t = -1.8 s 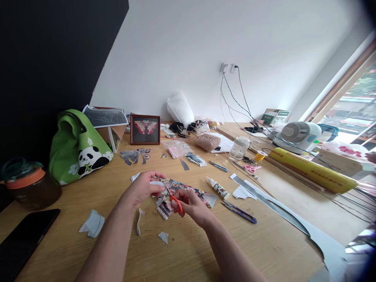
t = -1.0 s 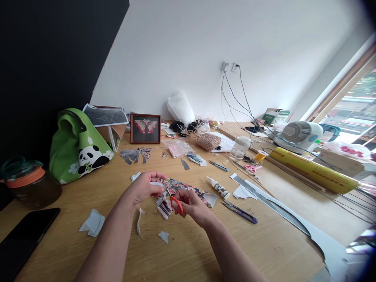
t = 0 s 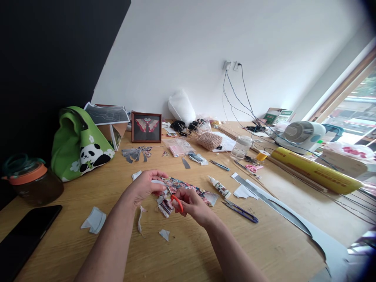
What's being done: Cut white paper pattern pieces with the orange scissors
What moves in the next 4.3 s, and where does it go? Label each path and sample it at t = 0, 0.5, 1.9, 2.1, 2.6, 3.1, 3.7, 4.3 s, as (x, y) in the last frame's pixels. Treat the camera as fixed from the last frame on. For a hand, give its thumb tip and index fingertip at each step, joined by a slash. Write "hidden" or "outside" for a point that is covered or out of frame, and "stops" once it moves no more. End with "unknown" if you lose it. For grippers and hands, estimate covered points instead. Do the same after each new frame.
orange-handled scissors: (175, 201) (175, 201) (212, 253) (205, 243) stops
narrow curved paper-and-fabric pattern piece: (159, 183) (159, 183) (147, 171) (144, 170) (137, 168) (134, 167) (135, 167) (140, 168)
small white paper scrap: (164, 234) (164, 234) (164, 234) (164, 234) (164, 234) (164, 234) (163, 234) (208, 233)
floral fabric offcut: (163, 201) (163, 201) (163, 201) (163, 201) (158, 203) (161, 201) (190, 213) (216, 223)
left hand: (167, 189)/(168, 179) (167, 188)/(168, 178) (148, 169)/(147, 161) (145, 167)/(144, 159) (137, 164)/(137, 158) (135, 164)/(135, 157) (136, 165)/(136, 158) (141, 166)/(141, 159)
right hand: (172, 202)/(176, 206) (170, 204)/(177, 205) (207, 231)/(211, 232) (178, 208)/(180, 212) (161, 199)/(166, 197) (160, 200)/(163, 202) (168, 236)/(168, 238) (221, 226)/(215, 224)

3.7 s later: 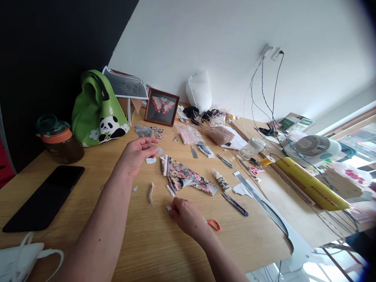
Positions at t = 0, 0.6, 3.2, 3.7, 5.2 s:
narrow curved paper-and-fabric pattern piece: (159, 151) (163, 152) (174, 151) (160, 135) (160, 141)
small white paper scrap: (169, 208) (207, 216) hidden hidden hidden
floral fabric offcut: (193, 197) (212, 209) (212, 209) hidden hidden
left hand: (162, 150)/(159, 142) (166, 151)/(163, 144) (177, 152)/(170, 154) (162, 140)/(158, 141) (153, 139)/(149, 133)
right hand: (174, 211)/(173, 212) (220, 213)/(214, 211) unknown

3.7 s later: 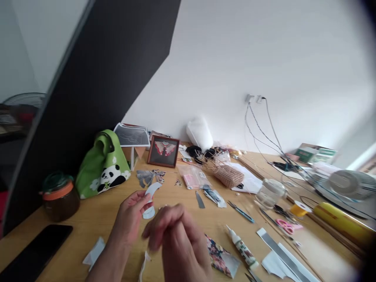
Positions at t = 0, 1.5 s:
narrow curved paper-and-fabric pattern piece: (153, 189) (151, 196)
left hand: (153, 195)/(151, 195) (145, 193)/(142, 186)

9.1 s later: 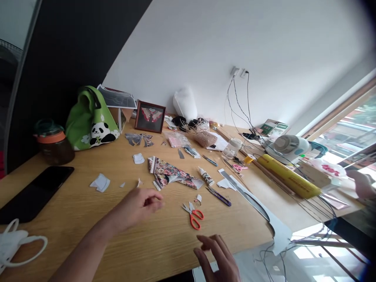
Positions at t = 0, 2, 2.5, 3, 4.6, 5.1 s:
orange-handled scissors: (193, 215) hidden (158, 192) (152, 194) (167, 179) (167, 179)
white paper strip: (139, 183) (139, 183) (139, 183) (138, 183) (142, 191) (142, 191)
left hand: (164, 203)/(165, 205) (137, 182)/(137, 187) (159, 191)/(162, 180) (153, 179)/(156, 176) (137, 155)/(133, 154) (139, 154)/(135, 152)

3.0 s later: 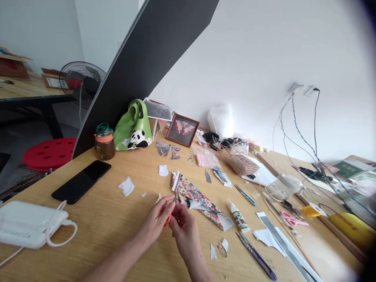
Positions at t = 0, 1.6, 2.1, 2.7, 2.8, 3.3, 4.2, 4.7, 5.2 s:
orange-handled scissors: (169, 219) (188, 204) (188, 204) (187, 203) (188, 204) (204, 175) (217, 165) (215, 166) (215, 168)
wide rounded white paper pattern piece: (163, 170) (163, 170) (167, 173) (165, 171) (166, 169) (183, 155) (211, 162) (217, 166) (219, 167)
white paper strip: (158, 199) (160, 207) stops
left hand: (174, 202)/(177, 197) (162, 165)/(159, 162) (164, 164)/(160, 161) (163, 160)/(161, 160) (167, 163)/(163, 159) (178, 153)/(172, 147) (194, 159)/(186, 152) (198, 162)/(189, 154) (204, 166)/(198, 159)
right hand: (167, 213)/(167, 209) (190, 201)/(188, 197) (189, 202)/(187, 197) (188, 203)/(187, 196) (189, 201)/(189, 196) (207, 176)/(204, 171) (217, 162)/(217, 160) (213, 166)/(219, 162) (212, 166)/(220, 162)

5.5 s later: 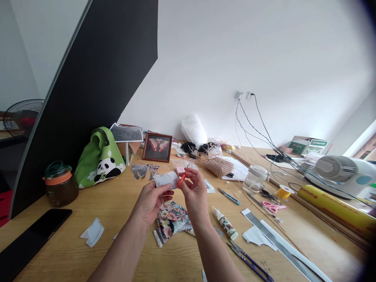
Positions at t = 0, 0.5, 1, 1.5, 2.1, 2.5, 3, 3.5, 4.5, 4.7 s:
orange-handled scissors: (182, 179) (173, 185) (169, 188) (175, 183) (168, 188) (160, 195) (164, 193) stops
wide rounded white paper pattern piece: (166, 181) (149, 167) (147, 165) (158, 173) (148, 167) (147, 167) (150, 171) stops
left hand: (172, 185)/(170, 180) (155, 171)/(153, 166) (152, 168)/(151, 162) (160, 176)/(162, 172) (153, 170)/(152, 166) (154, 171)/(151, 168) (158, 173)/(155, 170) stops
right hand: (179, 177)/(185, 171) (170, 183)/(176, 181) (166, 187)/(167, 188) (173, 183)/(172, 185) (166, 186)/(165, 191) (155, 197)/(159, 197) (159, 191)/(160, 196) stops

